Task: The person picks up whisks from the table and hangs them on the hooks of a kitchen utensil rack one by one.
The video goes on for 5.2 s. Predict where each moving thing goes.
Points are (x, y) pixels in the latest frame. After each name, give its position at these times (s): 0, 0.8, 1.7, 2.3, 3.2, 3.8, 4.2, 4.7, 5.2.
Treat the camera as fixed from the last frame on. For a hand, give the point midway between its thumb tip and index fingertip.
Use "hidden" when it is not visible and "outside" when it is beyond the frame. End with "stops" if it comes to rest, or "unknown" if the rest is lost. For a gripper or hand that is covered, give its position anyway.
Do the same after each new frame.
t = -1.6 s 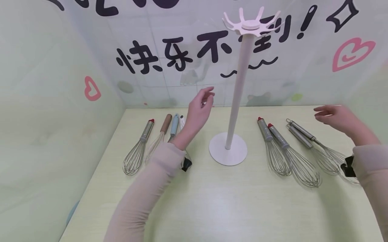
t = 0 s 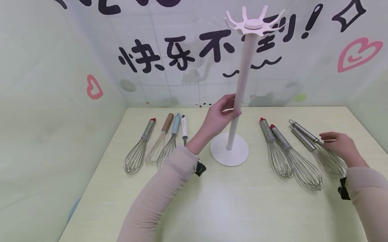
large steel whisk: (319, 141) (318, 141) (321, 139) (334, 121) (342, 92) (322, 80) (307, 79) (296, 80) (295, 84)
right hand: (316, 140) (310, 140) (313, 137) (322, 116) (335, 83) (319, 69) (305, 65) (293, 67) (287, 71)

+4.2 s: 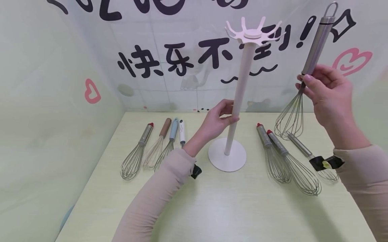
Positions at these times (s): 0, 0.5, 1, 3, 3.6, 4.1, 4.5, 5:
large steel whisk: (303, 86) (291, 87) (292, 91) (278, 94) (270, 98) (264, 98) (259, 99) (257, 99)
right hand: (301, 73) (290, 75) (284, 78) (270, 83) (259, 90) (253, 93) (251, 97) (249, 98)

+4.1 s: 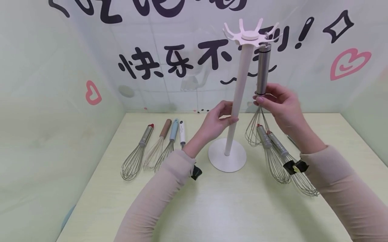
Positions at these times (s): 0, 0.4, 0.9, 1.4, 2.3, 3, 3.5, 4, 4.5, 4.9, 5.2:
white utensil rack with hooks: (238, 98) (238, 98) (237, 99) (238, 99) (238, 99) (236, 98) (234, 97) (231, 96) stops
large steel whisk: (260, 98) (255, 99) (252, 99) (252, 98) (240, 91) stops
right hand: (251, 94) (249, 97) (248, 98) (248, 100) (258, 104) (282, 112) (293, 119) unknown

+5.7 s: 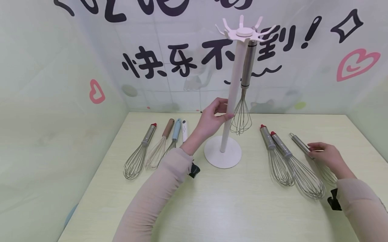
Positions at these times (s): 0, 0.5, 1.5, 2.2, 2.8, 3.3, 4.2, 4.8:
small steel whisk: (313, 157) (313, 156) (324, 125) (319, 102) (310, 89) (304, 85) (296, 82) (286, 82)
right hand: (302, 149) (302, 152) (309, 118) (305, 94) (298, 81) (291, 75) (284, 71) (277, 73)

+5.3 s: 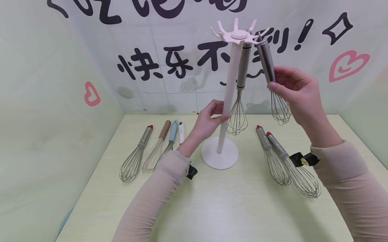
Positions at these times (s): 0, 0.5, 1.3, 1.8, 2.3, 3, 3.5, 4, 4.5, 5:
small steel whisk: (272, 86) (266, 89) (256, 90) (250, 92) (249, 93) stops
right hand: (264, 77) (259, 80) (249, 83) (244, 86) (243, 89) (245, 92) (252, 95) (259, 102) (268, 113) (275, 121)

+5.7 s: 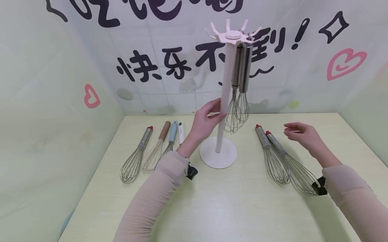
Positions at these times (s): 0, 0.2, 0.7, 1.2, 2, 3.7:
large red-tipped whisk: (284, 155) (284, 155) (284, 155) (284, 155) (283, 153) (294, 144)
right hand: (277, 129) (278, 132) (278, 139) (275, 143) (272, 147) (286, 135)

